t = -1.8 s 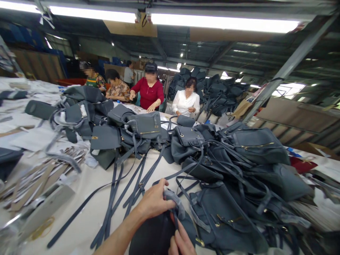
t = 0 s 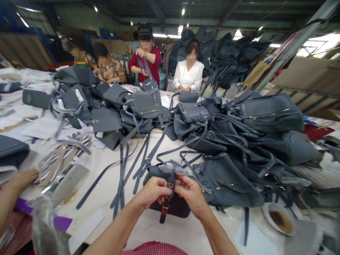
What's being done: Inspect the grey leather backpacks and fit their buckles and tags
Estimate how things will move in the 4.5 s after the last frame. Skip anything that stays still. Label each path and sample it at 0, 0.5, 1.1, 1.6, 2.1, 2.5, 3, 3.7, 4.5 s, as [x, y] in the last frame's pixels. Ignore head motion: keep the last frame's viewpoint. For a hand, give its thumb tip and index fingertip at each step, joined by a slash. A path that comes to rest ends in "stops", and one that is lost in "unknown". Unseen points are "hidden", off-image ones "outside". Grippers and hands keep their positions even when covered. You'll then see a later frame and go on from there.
left hand: [171, 191]/[167, 192] [171, 184]/[170, 187] [174, 186]/[171, 190] [174, 185]/[167, 190] [175, 185]/[169, 191] [176, 186]/[169, 194] [177, 187]/[172, 194] [179, 184]/[178, 188] [175, 183]/[181, 189]
right hand: [171, 186]/[170, 176] [172, 186]/[171, 178] [175, 187]/[172, 180] [176, 190]/[174, 182] [175, 189]/[174, 178] [176, 191]/[176, 182] [175, 195]/[178, 186] [175, 190]/[181, 191] [178, 197]/[176, 197]

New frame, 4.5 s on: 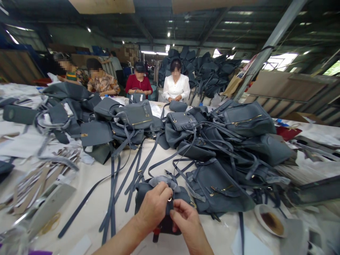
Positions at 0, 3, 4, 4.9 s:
grey leather backpack: [162, 207] [172, 194] [158, 203] [154, 205]
white tissue paper sheet: [248, 243] [271, 253] [168, 221] [163, 223]
left hand: [166, 194]/[172, 199] [167, 172]/[164, 177] [165, 201]/[161, 199] [157, 202]/[155, 200]
right hand: [169, 208]/[168, 209] outside [200, 210]/[195, 210] [173, 213]/[172, 208]

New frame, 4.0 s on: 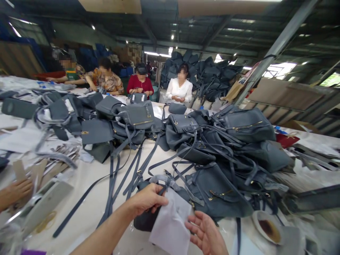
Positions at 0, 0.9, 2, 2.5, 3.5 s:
white tissue paper sheet: [171, 225] [171, 225] [164, 231] [164, 226] [167, 230]
left hand: [167, 204]/[162, 201] [159, 204]/[157, 202] [150, 209]/[155, 233] [160, 227]/[162, 227] [169, 217]/[164, 221]
right hand: [202, 214]/[196, 214] [174, 217]/[172, 211] [168, 228]/[166, 216] [167, 213]/[166, 207] [169, 200]/[169, 198]

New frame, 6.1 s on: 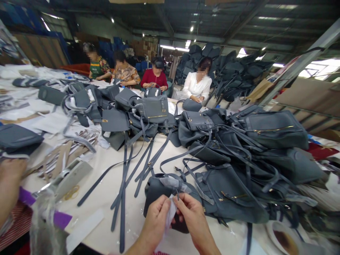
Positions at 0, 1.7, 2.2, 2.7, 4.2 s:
grey leather backpack: [172, 201] hidden hidden [179, 185] [169, 188]
white tissue paper sheet: [170, 212] hidden hidden [175, 193] [168, 210]
right hand: [174, 196]/[175, 205] outside unknown

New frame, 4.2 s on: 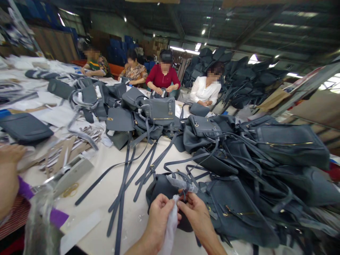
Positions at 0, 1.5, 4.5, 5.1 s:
grey leather backpack: [201, 133] [201, 133] hidden [215, 121]
white tissue paper sheet: [171, 225] [179, 222] hidden hidden
left hand: [176, 198]/[169, 206] [181, 234]/[182, 221] unknown
right hand: [177, 201]/[178, 194] [181, 192]/[177, 186] unknown

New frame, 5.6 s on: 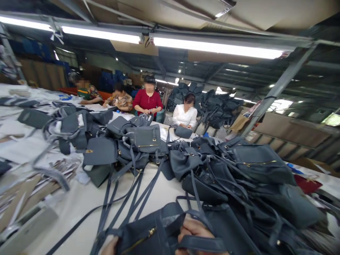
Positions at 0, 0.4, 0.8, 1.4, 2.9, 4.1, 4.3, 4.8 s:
grey leather backpack: [154, 234] outside outside [164, 250] outside outside outside outside
left hand: [128, 221]/[130, 222] [162, 243]/[167, 215] [160, 216]/[163, 220] [166, 195]/[163, 202] outside outside outside outside
right hand: [180, 221]/[188, 242] [184, 237]/[176, 227] outside outside/[202, 227] outside outside outside outside

